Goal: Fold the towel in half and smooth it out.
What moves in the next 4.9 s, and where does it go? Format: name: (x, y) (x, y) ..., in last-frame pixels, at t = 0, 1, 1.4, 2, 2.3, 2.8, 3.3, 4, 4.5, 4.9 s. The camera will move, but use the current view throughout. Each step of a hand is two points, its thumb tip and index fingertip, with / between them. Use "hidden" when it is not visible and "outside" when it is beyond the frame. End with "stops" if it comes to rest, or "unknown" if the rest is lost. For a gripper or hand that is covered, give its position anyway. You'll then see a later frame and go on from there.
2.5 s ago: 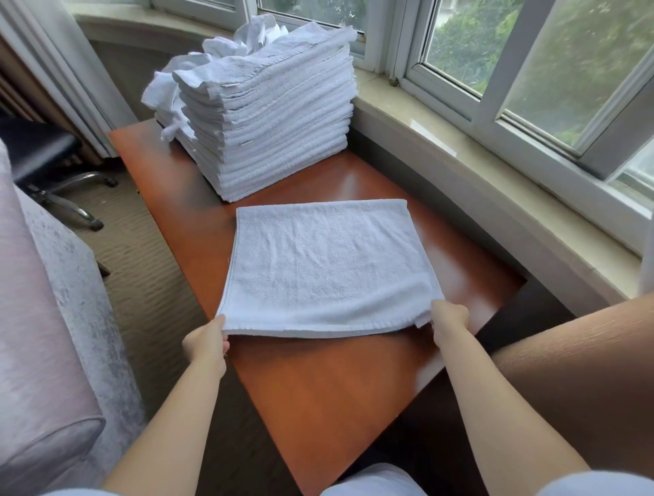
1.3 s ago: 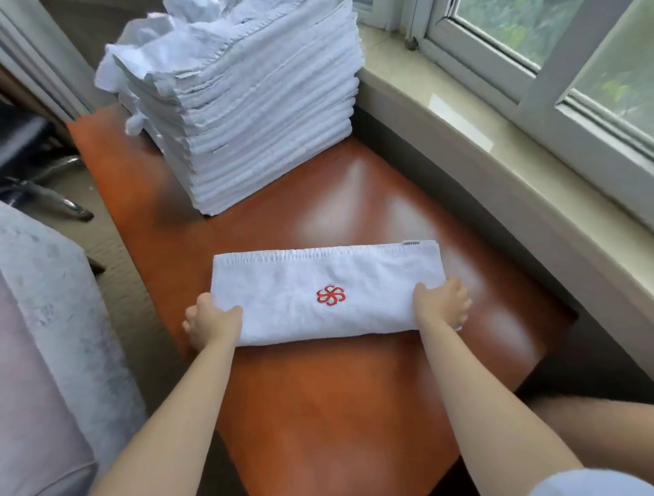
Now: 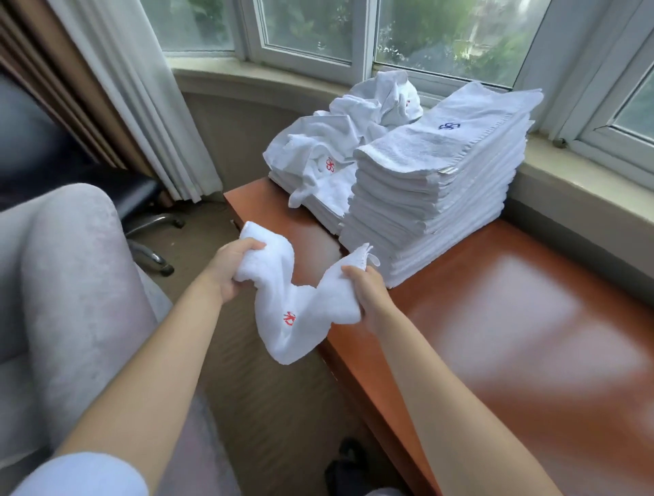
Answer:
white towel with red flower: (293, 312) (318, 132) (339, 140) (359, 146) (364, 177) (371, 176) (369, 184) (369, 183) (367, 174) (367, 174)
left hand: (264, 245)/(268, 248) (341, 97)/(347, 94) (369, 105)/(369, 98) (417, 97)/(427, 89) (409, 138)/(420, 141) (411, 138)/(421, 140) (413, 168)/(431, 158) (389, 179)/(408, 182) (380, 167)/(399, 170) (339, 107)/(347, 118)
right hand: (344, 270)/(343, 265) (334, 133)/(335, 129) (344, 146)/(352, 137) (339, 163)/(354, 162) (340, 201)/(344, 211) (345, 206)/(348, 212) (343, 216)/(343, 222) (339, 180)/(357, 193) (344, 176)/(361, 188) (322, 143)/(330, 151)

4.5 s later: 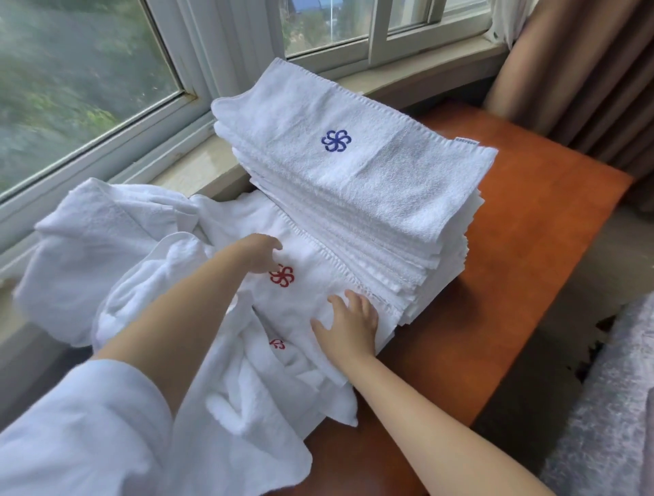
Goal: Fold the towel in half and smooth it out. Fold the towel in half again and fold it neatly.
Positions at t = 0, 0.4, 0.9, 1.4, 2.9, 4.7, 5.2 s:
white towel with red flower: (240, 404) (205, 423) (237, 386) (265, 453) outside (555, 211) (595, 160)
left hand: (277, 266)/(279, 244) (158, 313)/(188, 299) (214, 363)/(151, 294) (212, 413)/(214, 402) (295, 450)/(306, 420) (529, 172)/(511, 168) (568, 154)/(565, 159)
right hand: (311, 314)/(328, 291) (232, 359)/(239, 345) (343, 334)/(334, 377) (261, 425)/(248, 361) (344, 453)/(314, 458) (544, 159)/(537, 169) (559, 127)/(563, 141)

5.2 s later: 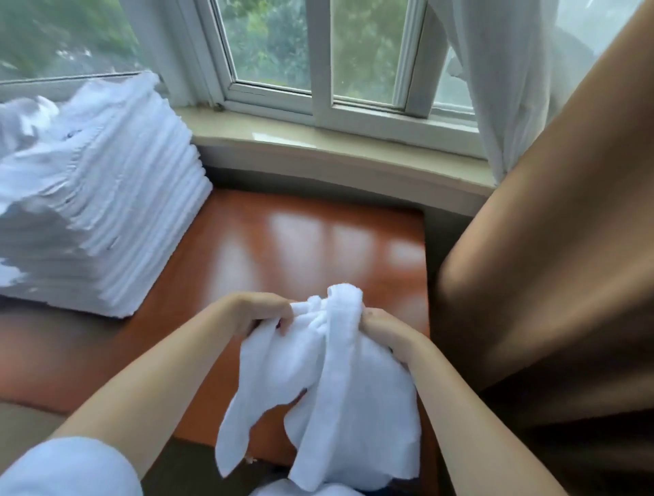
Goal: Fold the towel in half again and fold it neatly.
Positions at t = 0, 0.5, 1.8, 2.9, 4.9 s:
white towel with red flower: (332, 384) (327, 325) (310, 294) (364, 364) (337, 361)
left hand: (280, 332)/(299, 341) (293, 290)/(304, 273) (292, 331)/(310, 324) (378, 472)/(335, 490) (292, 415)/(296, 411)
right hand: (339, 305)/(344, 329) (313, 266)/(318, 275) (337, 359)/(323, 369) (451, 367)/(430, 368) (351, 299)/(357, 310)

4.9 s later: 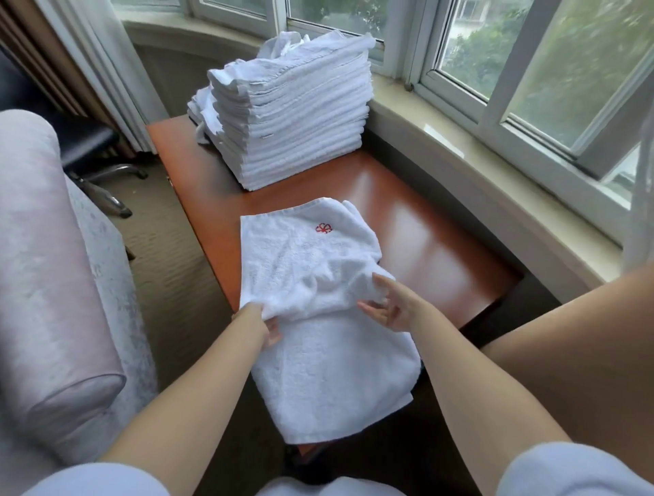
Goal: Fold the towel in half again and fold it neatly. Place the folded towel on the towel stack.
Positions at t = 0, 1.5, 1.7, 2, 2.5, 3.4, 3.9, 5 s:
white towel with red flower: (322, 307) (332, 255) (331, 277) (330, 278) (330, 279) (335, 285) (334, 277) (309, 261)
left hand: (267, 309)/(273, 311) (235, 277)/(236, 283) (236, 295)/(232, 297) (266, 265)/(250, 271) (262, 237)/(255, 239) (290, 212)/(282, 219) (290, 195)/(287, 199) (193, 249)/(196, 254)
right hand: (367, 274)/(370, 290) (431, 272)/(423, 282) (400, 329)/(404, 332) (398, 299)/(418, 299) (393, 259)/(409, 264) (424, 243)/(431, 251) (426, 222)/(418, 231) (426, 263)/(422, 270)

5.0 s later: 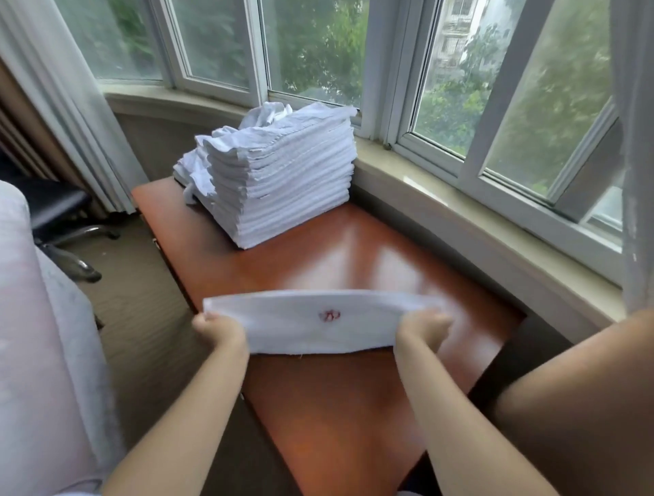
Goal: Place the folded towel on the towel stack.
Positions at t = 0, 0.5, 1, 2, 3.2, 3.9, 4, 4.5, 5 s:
white towel with red flower: (325, 322) (322, 278) (320, 243) (323, 309) (318, 305) (312, 345) (303, 344) (187, 312) (137, 258)

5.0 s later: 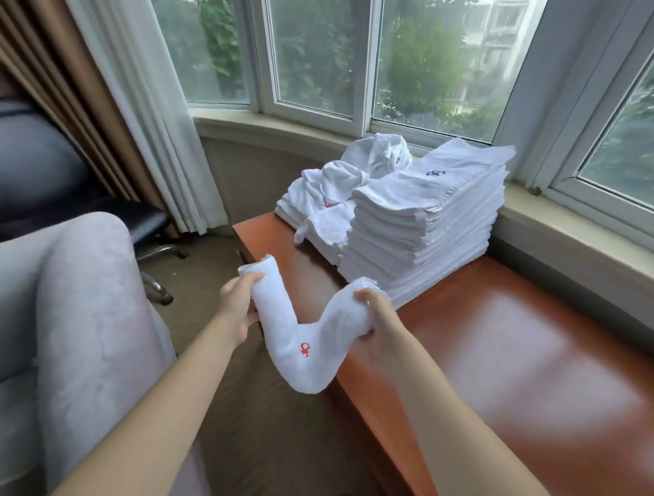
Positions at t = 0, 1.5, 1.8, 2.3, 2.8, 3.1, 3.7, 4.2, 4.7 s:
white towel with red flower: (308, 350) (338, 160) (333, 163) (357, 160) (360, 178) (364, 188) (366, 206) (368, 212) (369, 217)
left hand: (261, 277)/(261, 274) (354, 127)/(350, 129) (357, 134)/(355, 134) (387, 130)/(385, 128) (397, 154)/(395, 153) (401, 159)/(405, 160) (399, 176)/(414, 174) (415, 175)/(422, 181) (401, 205)/(420, 206)
right hand: (353, 297)/(349, 305) (369, 147)/(362, 147) (357, 155)/(354, 153) (365, 162)/(374, 159) (355, 187)/(360, 181) (335, 212)/(336, 208) (336, 233)/(340, 243) (337, 241)/(333, 254) (353, 216)/(362, 227)

